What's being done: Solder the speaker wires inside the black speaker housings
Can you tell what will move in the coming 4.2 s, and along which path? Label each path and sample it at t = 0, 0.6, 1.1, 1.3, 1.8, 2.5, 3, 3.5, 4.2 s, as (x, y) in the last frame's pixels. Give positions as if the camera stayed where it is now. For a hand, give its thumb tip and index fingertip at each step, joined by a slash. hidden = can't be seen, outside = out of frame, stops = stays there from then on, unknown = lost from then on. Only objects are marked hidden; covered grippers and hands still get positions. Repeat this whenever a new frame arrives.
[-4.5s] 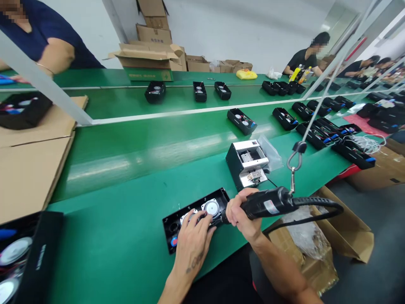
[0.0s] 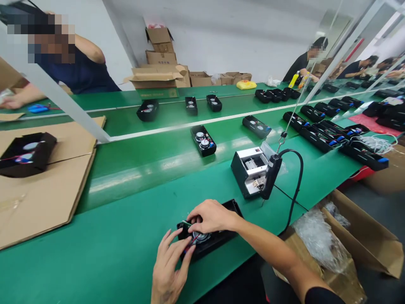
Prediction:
black speaker housing: (210, 230) (210, 225) (212, 227) (212, 226) (213, 215) (212, 214) (210, 212) (211, 213) (205, 211)
left hand: (188, 246)/(192, 240) (197, 242)/(200, 236) (204, 250)/(207, 241) (206, 249)/(210, 237) (204, 234)/(201, 229) (206, 232)/(197, 226) (205, 226)/(195, 223) (205, 226)/(196, 226) (201, 217)/(190, 215)
right hand: (188, 230)/(186, 224) (216, 236)/(209, 239) (219, 248)/(212, 250) (218, 250)/(211, 248) (212, 229)/(201, 218) (207, 230)/(199, 219) (206, 224)/(202, 215) (207, 223)/(199, 215) (200, 208)/(203, 208)

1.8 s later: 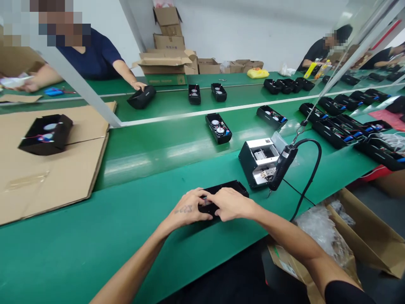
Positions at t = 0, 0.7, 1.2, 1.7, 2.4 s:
black speaker housing: (219, 201) (218, 199) (217, 198) (217, 198) (212, 196)
left hand: (210, 218)/(207, 213) (213, 215)/(204, 210) (211, 209)/(201, 206) (212, 210)/(203, 209) (208, 201)/(198, 199)
right hand: (218, 213)/(208, 203) (213, 214)/(205, 204) (212, 208)/(209, 200) (214, 208)/(205, 200) (207, 193)/(209, 193)

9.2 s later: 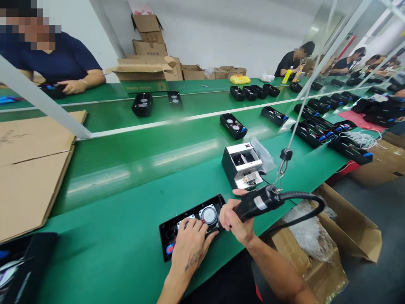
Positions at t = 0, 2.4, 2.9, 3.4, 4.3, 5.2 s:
black electric screwdriver: (252, 206) (256, 176) stops
black speaker housing: (194, 225) hidden (157, 134) stops
black speaker housing: (24, 270) hidden hidden (25, 296) hidden (194, 230)

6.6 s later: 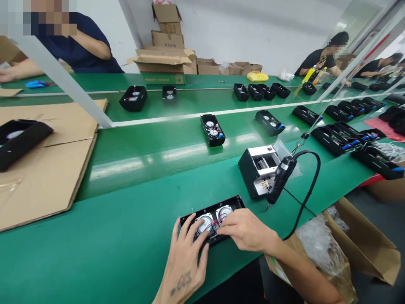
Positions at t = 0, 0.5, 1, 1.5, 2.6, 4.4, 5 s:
black electric screwdriver: (281, 180) (281, 180) (281, 180) (281, 180) (286, 189) (248, 232) (257, 224)
black speaker housing: (213, 222) (214, 224) (216, 220) (215, 212) (214, 211) (219, 217) (219, 218)
left hand: (203, 242)/(211, 230) (204, 241)/(207, 240) (206, 237)/(212, 230) (207, 232)/(203, 228) (206, 230)/(201, 227) (218, 231)/(223, 220) (221, 234)/(219, 231)
right hand: (226, 230)/(217, 235) (223, 242)/(214, 245) (219, 238)/(210, 235) (211, 229)/(207, 220) (271, 186)/(277, 181) (216, 239)/(225, 218) (223, 230)/(230, 213)

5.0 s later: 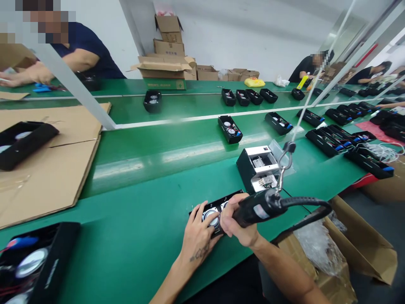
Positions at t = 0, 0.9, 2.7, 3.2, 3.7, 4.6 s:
black electric screwdriver: (252, 210) (270, 202) (250, 216) (237, 229) (261, 217) (301, 197)
black speaker housing: (218, 215) (218, 216) (219, 215) (221, 216) (218, 213) (213, 221)
left hand: (220, 229)/(218, 227) (220, 230)/(215, 231) (217, 228)/(216, 227) (215, 226)/(221, 216) (214, 227)/(217, 222) (228, 231)/(226, 226)
right hand: (222, 218)/(228, 204) (244, 207)/(249, 196) (219, 225)/(224, 212) (208, 234)/(216, 223) unknown

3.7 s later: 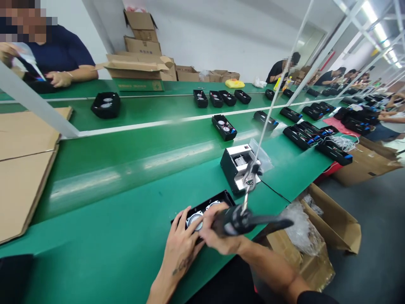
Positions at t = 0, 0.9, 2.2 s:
black electric screwdriver: (241, 216) (277, 192) (252, 239)
black speaker housing: (204, 218) (199, 227) (199, 229)
left hand: (200, 232)/(203, 227) (214, 235)/(212, 230) (211, 235)/(213, 231)

